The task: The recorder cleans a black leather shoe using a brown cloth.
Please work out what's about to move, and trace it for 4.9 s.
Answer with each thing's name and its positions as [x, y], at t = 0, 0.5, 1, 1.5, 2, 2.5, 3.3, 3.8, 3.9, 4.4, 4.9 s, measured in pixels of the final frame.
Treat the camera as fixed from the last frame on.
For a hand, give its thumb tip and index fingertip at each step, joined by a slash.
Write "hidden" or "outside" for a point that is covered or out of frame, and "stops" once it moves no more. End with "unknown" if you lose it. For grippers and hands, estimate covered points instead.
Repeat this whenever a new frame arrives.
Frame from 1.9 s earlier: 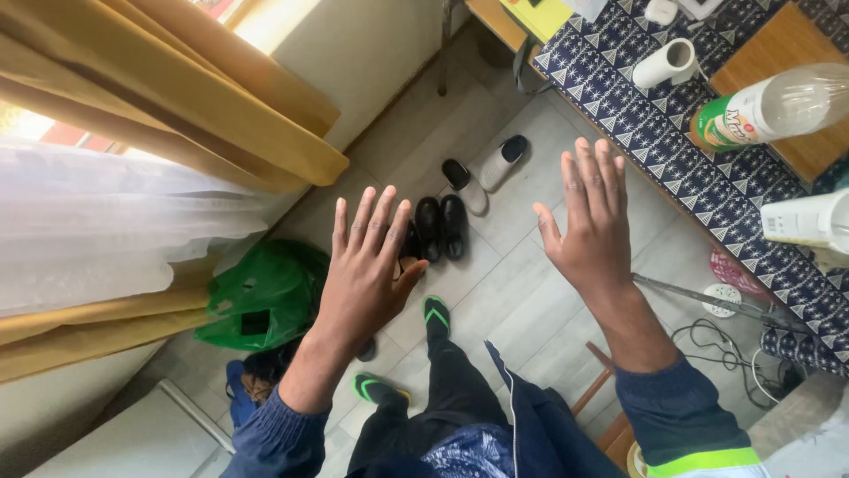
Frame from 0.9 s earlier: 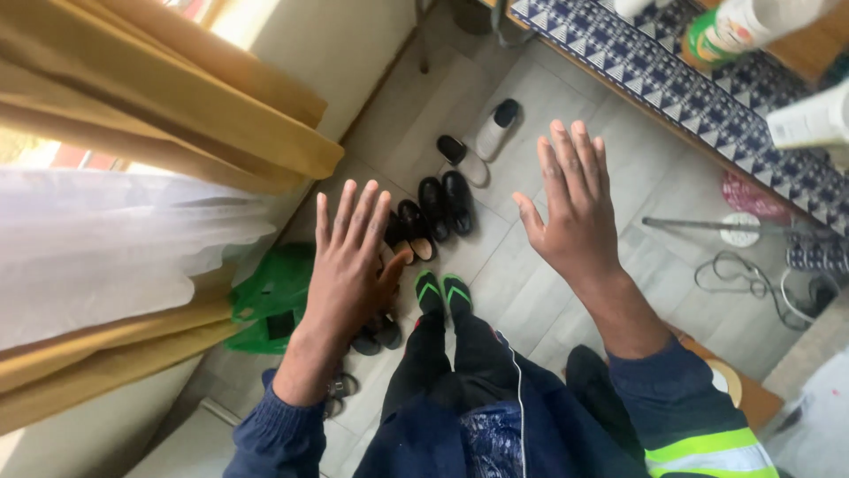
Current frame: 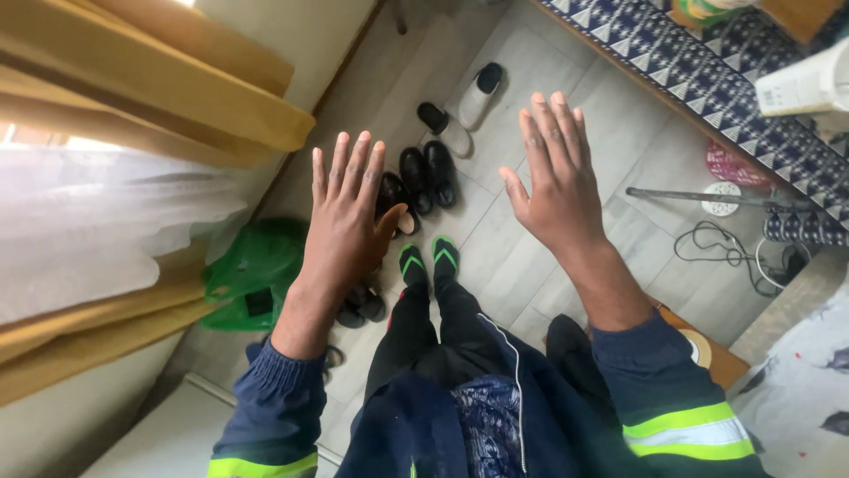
green plastic bag: [252, 279] [252, 279] [252, 279] [252, 279] [252, 279] [259, 303] [254, 298] [249, 303] [248, 304] [271, 299] [277, 289]
left hand: [402, 210]/[378, 146] [313, 302]/[261, 262] outside/[121, 472] [187, 468]/[158, 457] [214, 401]/[198, 396] [225, 360]/[219, 358] [228, 363]/[228, 359] [208, 372]/[203, 367] [204, 373]/[201, 368] [240, 343]/[232, 340] [265, 326]/[249, 321]
right hand: [503, 172]/[524, 112] [383, 233]/[363, 178] [219, 382]/[169, 357] [189, 415]/[166, 389] [227, 345]/[228, 318] [234, 315]/[237, 296] [239, 310]/[243, 291] [232, 315]/[235, 297] [231, 316]/[235, 298] [240, 312]/[237, 294] [255, 320]/[253, 299]

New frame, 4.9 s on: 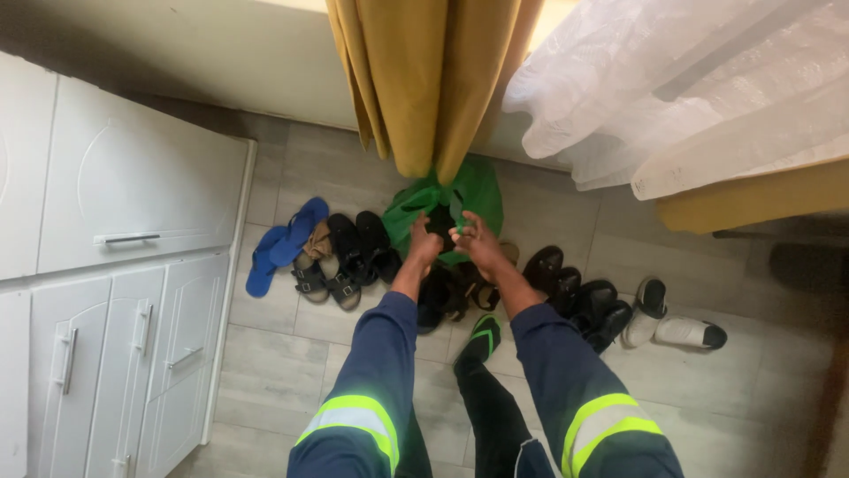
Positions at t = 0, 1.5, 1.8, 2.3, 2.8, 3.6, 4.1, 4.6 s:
green plastic bag: [444, 207] [463, 415] outside [514, 471] [515, 388] [505, 340] stops
left hand: [438, 240]/[422, 209] [461, 476]/[456, 467] outside [514, 422]/[512, 427] [518, 313]/[513, 297] [474, 416]/[465, 388] [458, 392]/[457, 389] [458, 389]/[456, 381]
right hand: [456, 236]/[464, 214] outside outside outside [617, 427]/[627, 412] [532, 436]/[549, 422] [520, 424]/[525, 426] [533, 415]/[537, 415]

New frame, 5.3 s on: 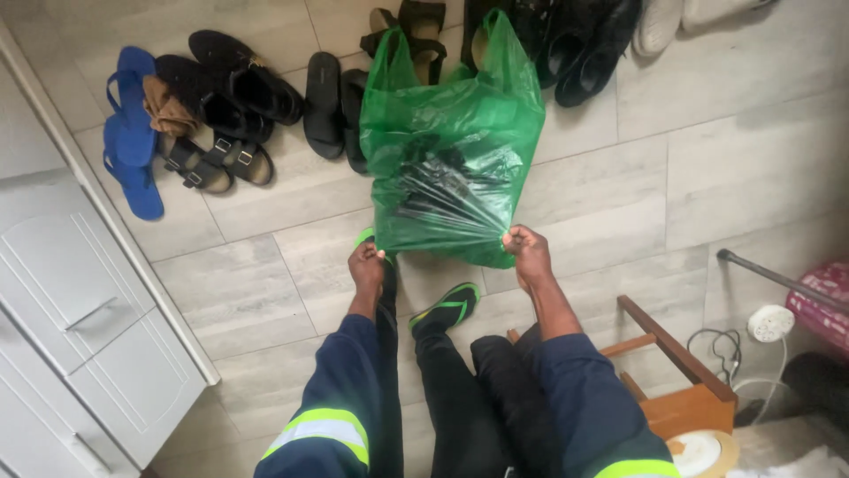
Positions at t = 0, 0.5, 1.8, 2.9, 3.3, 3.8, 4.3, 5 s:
green plastic bag: [448, 162] [450, 177] [402, 197] [418, 78] [375, 79] outside outside outside
bunch of assorted shoes and slippers: hidden hidden [534, 142] [418, 179] stops
left hand: [384, 249]/[379, 241] [367, 261]/[363, 254] [408, 336]/[395, 326] unknown
right hand: [503, 237]/[503, 234] [553, 223]/[551, 220] [579, 275]/[566, 279] unknown

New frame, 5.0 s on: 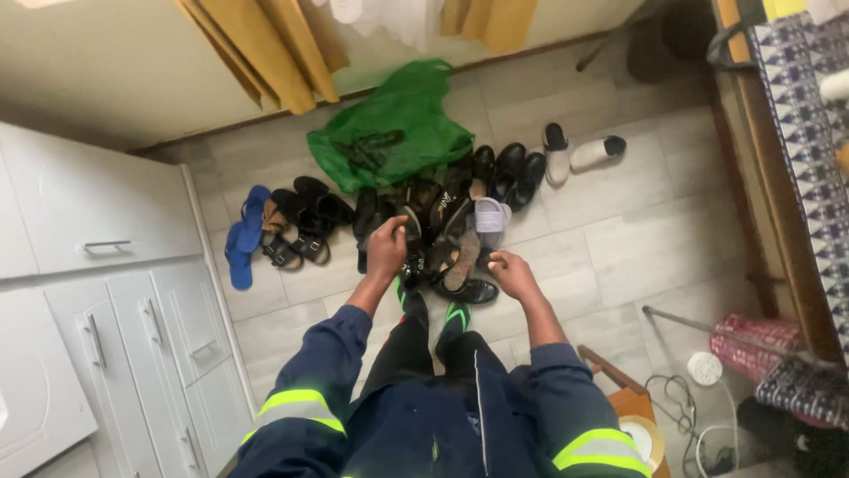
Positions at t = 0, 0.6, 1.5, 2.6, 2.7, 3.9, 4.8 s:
left hand: [402, 225]/[404, 215] [451, 309]/[450, 296] [457, 368]/[448, 347] [428, 408]/[409, 386] [428, 408]/[409, 386] [426, 405]/[412, 390] [425, 403]/[415, 394]
right hand: [490, 264]/[493, 254] [547, 328]/[550, 314] [548, 358]/[554, 333] [522, 386]/[530, 356] [521, 387]/[529, 357] [520, 380]/[527, 350] [518, 376]/[527, 347]

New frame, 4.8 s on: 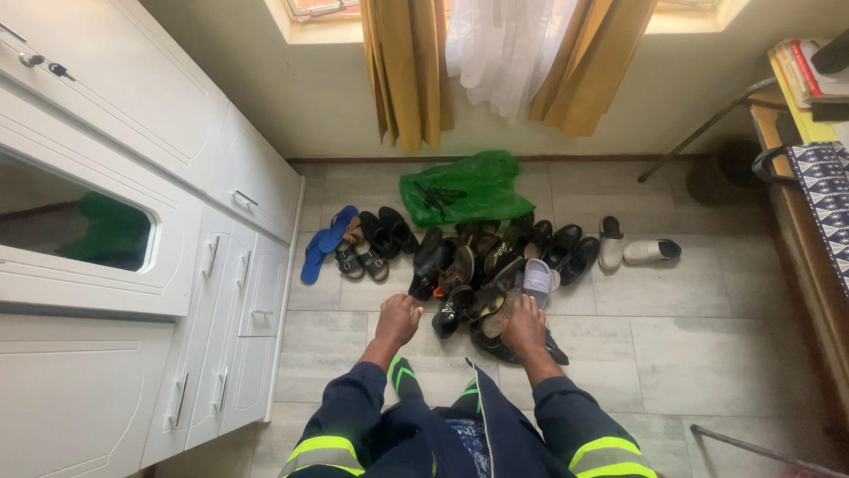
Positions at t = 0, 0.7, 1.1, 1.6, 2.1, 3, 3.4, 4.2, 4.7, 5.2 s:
wide white drawer with two metal handles: [194, 329] [194, 329] [194, 329] [194, 329] [194, 329] [194, 329] [211, 266] [242, 272] [277, 284] [285, 280]
left hand: [420, 309]/[414, 303] [421, 308]/[411, 288] [420, 314]/[409, 297] [385, 341]/[378, 338] [320, 318]/[314, 316] [224, 308]/[227, 310] [216, 341]/[235, 341] [261, 345]/[275, 337] [285, 351]/[297, 337] [290, 347]/[304, 349]
right hand: [505, 320]/[518, 298] [506, 317]/[517, 294] [507, 306]/[510, 289] [458, 296]/[458, 289] [353, 272]/[354, 268] [235, 223]/[236, 218] [216, 203]/[225, 209] [242, 205]/[260, 209] [235, 230]/[221, 233] [235, 233]/[226, 237]

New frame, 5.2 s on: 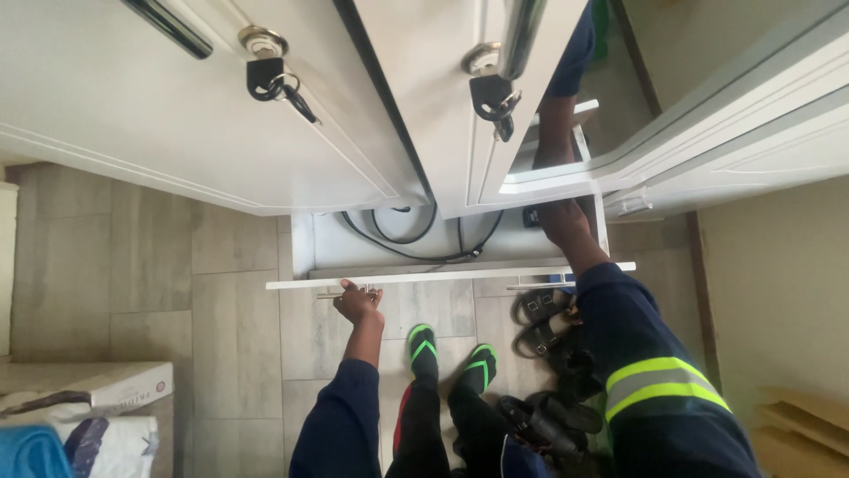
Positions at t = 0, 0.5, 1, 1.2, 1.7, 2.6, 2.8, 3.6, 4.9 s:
wide white drawer with two metal handles: [448, 271] [446, 262] [445, 246] [448, 233] [449, 244] [430, 253] stops
black shoe polish bottle: [537, 216] [589, 280] [584, 270] [599, 269] [608, 273] outside outside outside outside
left hand: [347, 281]/[345, 292] [349, 280]/[344, 281] [346, 251]/[320, 275] [345, 240]/[323, 247] [355, 240]/[316, 233] [482, 472]/[490, 457] outside outside outside
right hand: [539, 213]/[537, 193] [560, 265]/[566, 262] [572, 259]/[569, 257] [594, 258]/[586, 248] [612, 260]/[605, 262] outside outside outside outside

